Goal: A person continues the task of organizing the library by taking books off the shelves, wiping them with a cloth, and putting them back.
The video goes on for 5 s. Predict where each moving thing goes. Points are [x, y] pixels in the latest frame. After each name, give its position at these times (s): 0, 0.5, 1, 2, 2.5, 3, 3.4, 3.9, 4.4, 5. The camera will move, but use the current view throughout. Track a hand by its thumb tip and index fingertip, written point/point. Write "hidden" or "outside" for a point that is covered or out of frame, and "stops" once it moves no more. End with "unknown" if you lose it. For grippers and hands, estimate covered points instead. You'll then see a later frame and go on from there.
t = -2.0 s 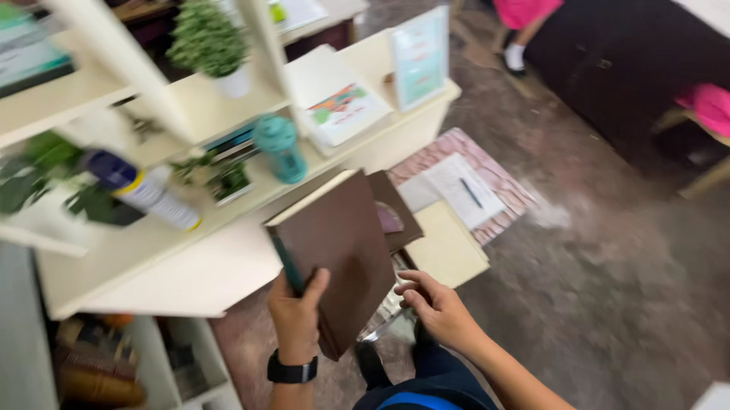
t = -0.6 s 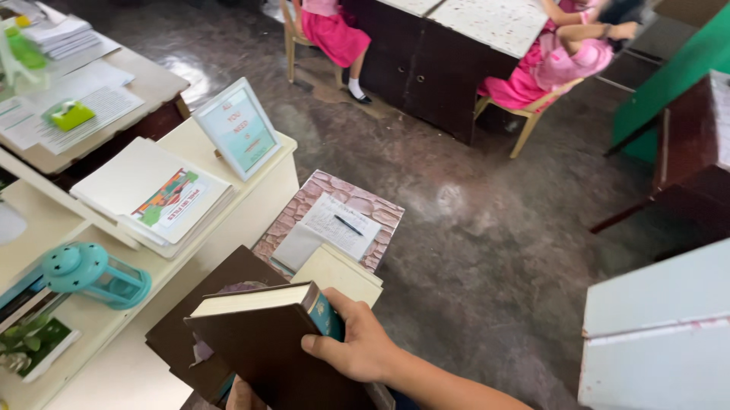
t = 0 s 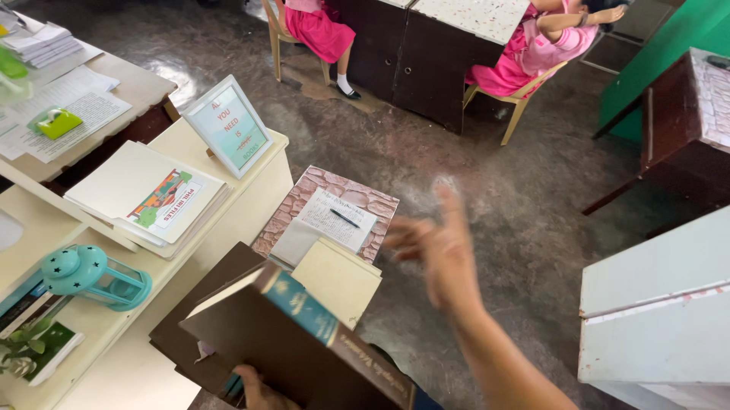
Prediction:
brown encyclopedia volume with teal spine label: [291, 347] [216, 388] outside outside outside outside outside outside outside outside
left hand: [239, 375]/[242, 354] [266, 390]/[267, 359] outside outside outside outside outside outside outside outside
right hand: [421, 222]/[439, 187] [339, 246]/[322, 228] outside outside outside outside outside outside outside outside

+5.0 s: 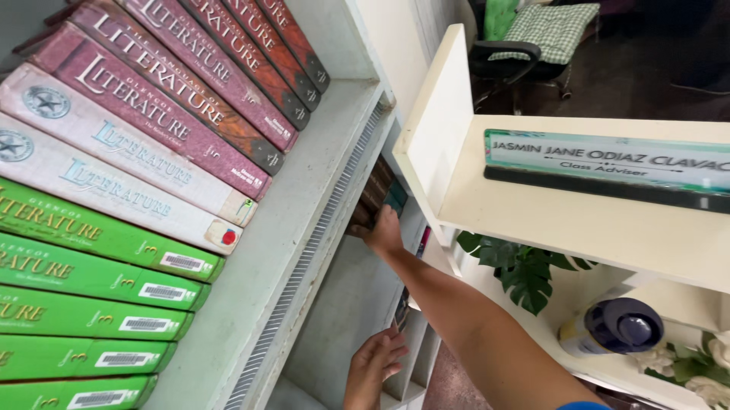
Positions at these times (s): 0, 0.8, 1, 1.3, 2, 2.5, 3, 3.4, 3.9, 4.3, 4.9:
brown encyclopedia volume with teal spine label: [371, 211] [380, 240] stops
left hand: [387, 342]/[397, 335] outside outside outside outside outside outside outside outside outside outside
right hand: [349, 230]/[376, 222] outside outside outside outside outside outside outside outside outside outside

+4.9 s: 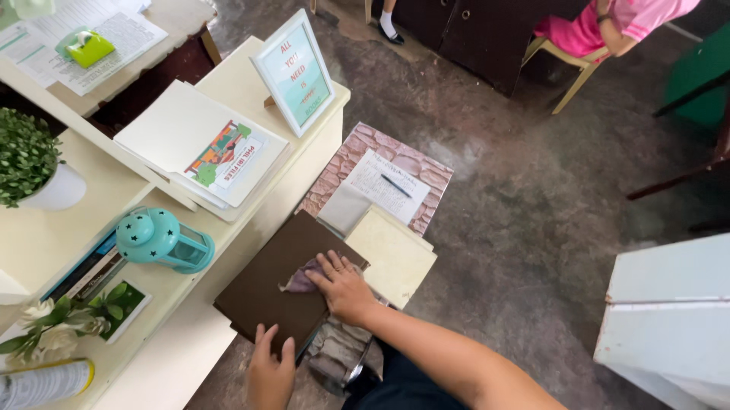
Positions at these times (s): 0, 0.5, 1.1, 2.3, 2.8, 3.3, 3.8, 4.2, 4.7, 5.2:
purple cleaning cloth: [308, 277] [222, 307] [317, 231] [304, 348] [330, 320] [333, 312] [339, 269] [292, 226] [244, 328] [397, 246]
left hand: [291, 349]/[278, 335] outside [306, 377]/[293, 365] [275, 391]/[264, 381] [278, 373]/[263, 367] [275, 381]/[264, 374] [349, 347]/[325, 328] [352, 386]/[331, 374] [341, 395]/[321, 386] [350, 323]/[327, 295]
right hand: [322, 299]/[305, 278] [231, 320]/[220, 298] [331, 243]/[322, 224] [330, 344]/[305, 353] [346, 329]/[339, 319] [339, 316]/[334, 307] [355, 281]/[340, 275] [302, 240]/[288, 223] [276, 323]/[240, 332] [402, 255]/[383, 243]

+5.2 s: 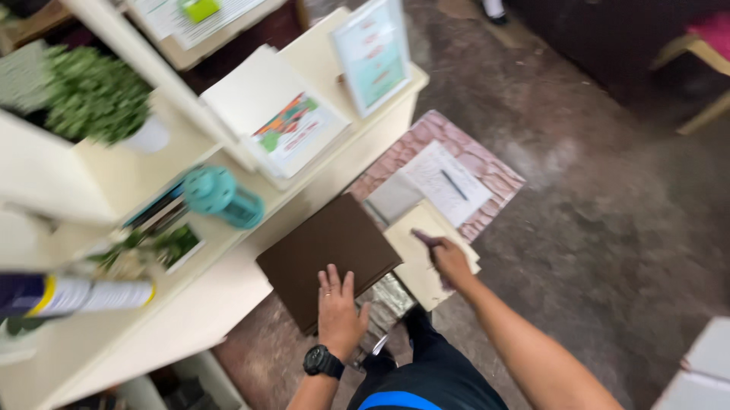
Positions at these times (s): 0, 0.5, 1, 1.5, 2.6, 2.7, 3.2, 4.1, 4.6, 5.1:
brown encyclopedia volume with teal spine label: [328, 260] [328, 260] [324, 277] [318, 288] [323, 299] [323, 300] stops
purple cleaning cloth: [431, 246] [390, 256] [393, 289] [389, 284] [333, 287] [335, 309] [316, 271] [294, 302] [296, 307] [351, 317]
left hand: [368, 311]/[351, 280] [356, 306]/[343, 259] [345, 306]/[350, 279] [325, 322]/[340, 286] [279, 308]/[295, 301] [268, 311]/[291, 296] [256, 325]/[289, 306] [250, 337]/[290, 307] [242, 335]/[282, 307] [265, 315]/[286, 313]
right hand: [434, 257]/[417, 240] [377, 265]/[390, 259] [377, 297]/[393, 289] [374, 295]/[376, 302] [347, 326]/[342, 297] [326, 347]/[316, 315] [305, 305]/[296, 281] [290, 334]/[274, 318] [289, 341]/[273, 323] [344, 347]/[332, 327]

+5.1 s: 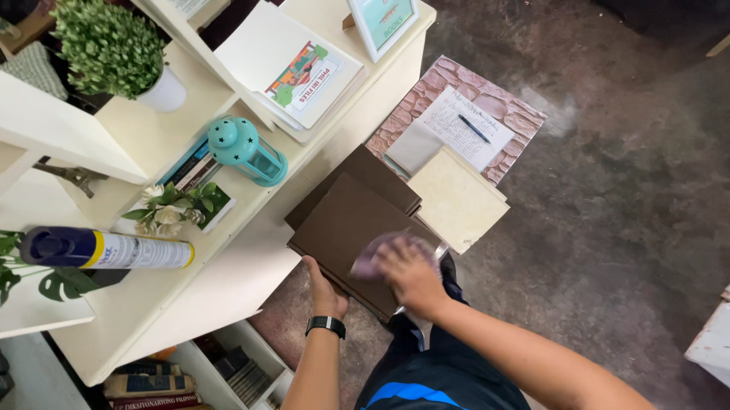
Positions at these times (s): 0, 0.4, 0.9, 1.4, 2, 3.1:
brown encyclopedia volume with teal spine label: [365, 245] [365, 247] [354, 243] [351, 274] [348, 277] [378, 286]
purple cleaning cloth: [390, 256] [359, 222] [406, 159] [358, 234] [376, 219] [405, 253]
left hand: [306, 257]/[324, 260] [331, 262]/[332, 257] [351, 279]/[333, 258] [343, 299]/[328, 265] [332, 305]/[312, 271] [372, 313]/[361, 276]
right hand: [385, 284]/[372, 266] [358, 252]/[341, 236] [414, 165]/[411, 160] [393, 230]/[381, 227] [393, 231]/[382, 228] [427, 277]/[419, 266]

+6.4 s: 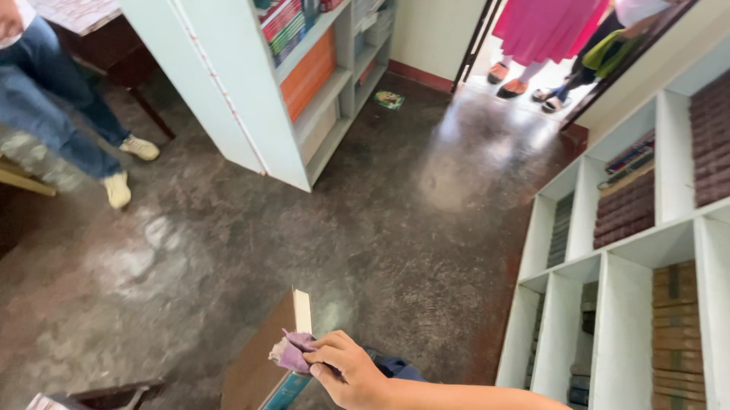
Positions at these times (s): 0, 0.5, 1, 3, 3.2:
brown encyclopedia volume with teal spine label: hidden hidden [264, 381] hidden [244, 373]
purple cleaning cloth: [293, 352] [336, 280] [294, 393] [294, 403] [258, 388]
right hand: [314, 371]/[305, 365] [348, 290]/[345, 289] [308, 395]/[295, 391] outside [282, 401]/[256, 388]

